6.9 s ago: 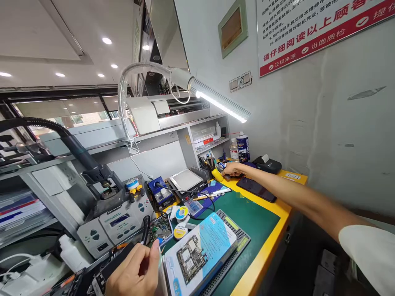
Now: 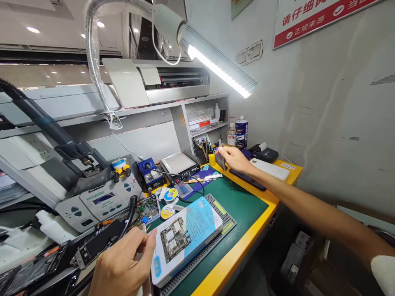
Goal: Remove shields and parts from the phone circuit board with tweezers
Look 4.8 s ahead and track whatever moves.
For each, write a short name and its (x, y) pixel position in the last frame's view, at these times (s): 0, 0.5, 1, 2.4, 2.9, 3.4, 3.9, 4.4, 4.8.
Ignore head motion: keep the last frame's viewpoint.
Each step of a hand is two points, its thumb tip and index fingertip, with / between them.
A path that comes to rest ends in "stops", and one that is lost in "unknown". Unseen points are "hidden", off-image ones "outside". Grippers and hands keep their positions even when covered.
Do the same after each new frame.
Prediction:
perforated metal tweezers: hidden hidden hidden hidden hidden (223, 136) (182, 191) (197, 188) (195, 194)
slim silver tweezers: (222, 154) (221, 164) hidden hidden hidden hidden hidden hidden hidden
left hand: (153, 235)/(145, 253) (146, 225)/(137, 213) (145, 231)/(149, 228) unknown
right hand: (213, 156)/(215, 153) (211, 167)/(213, 163) (217, 157)/(220, 153) (217, 160)/(220, 157) (216, 153)/(219, 152) (210, 136)/(210, 139) (163, 183)/(179, 200) (180, 203)/(200, 208) (178, 213)/(194, 218)

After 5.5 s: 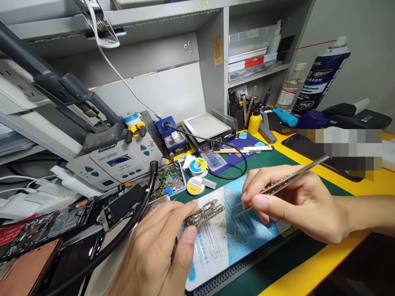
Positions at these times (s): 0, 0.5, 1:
perforated metal tweezers: (285, 183) (287, 188) (260, 176)
left hand: (184, 229)/(199, 207) (183, 225)/(199, 206) (181, 219)/(196, 217)
right hand: (246, 198)/(248, 208) (244, 204)/(238, 211) (235, 189)/(231, 193)

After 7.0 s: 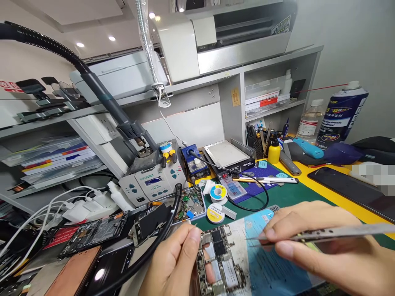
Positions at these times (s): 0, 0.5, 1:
phone circuit board: hidden (218, 244) (228, 247)
perforated metal tweezers: (321, 235) (293, 195) (293, 193)
right hand: (273, 245)/(266, 237) (256, 204)/(258, 210) (257, 204)/(256, 204)

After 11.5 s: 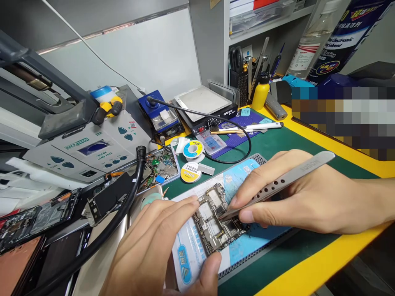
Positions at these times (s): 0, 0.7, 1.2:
left hand: (197, 238)/(193, 205) (205, 243)/(202, 210) (209, 241)/(208, 204)
right hand: (235, 218)/(229, 216) (234, 228)/(225, 220) (235, 234)/(226, 223)

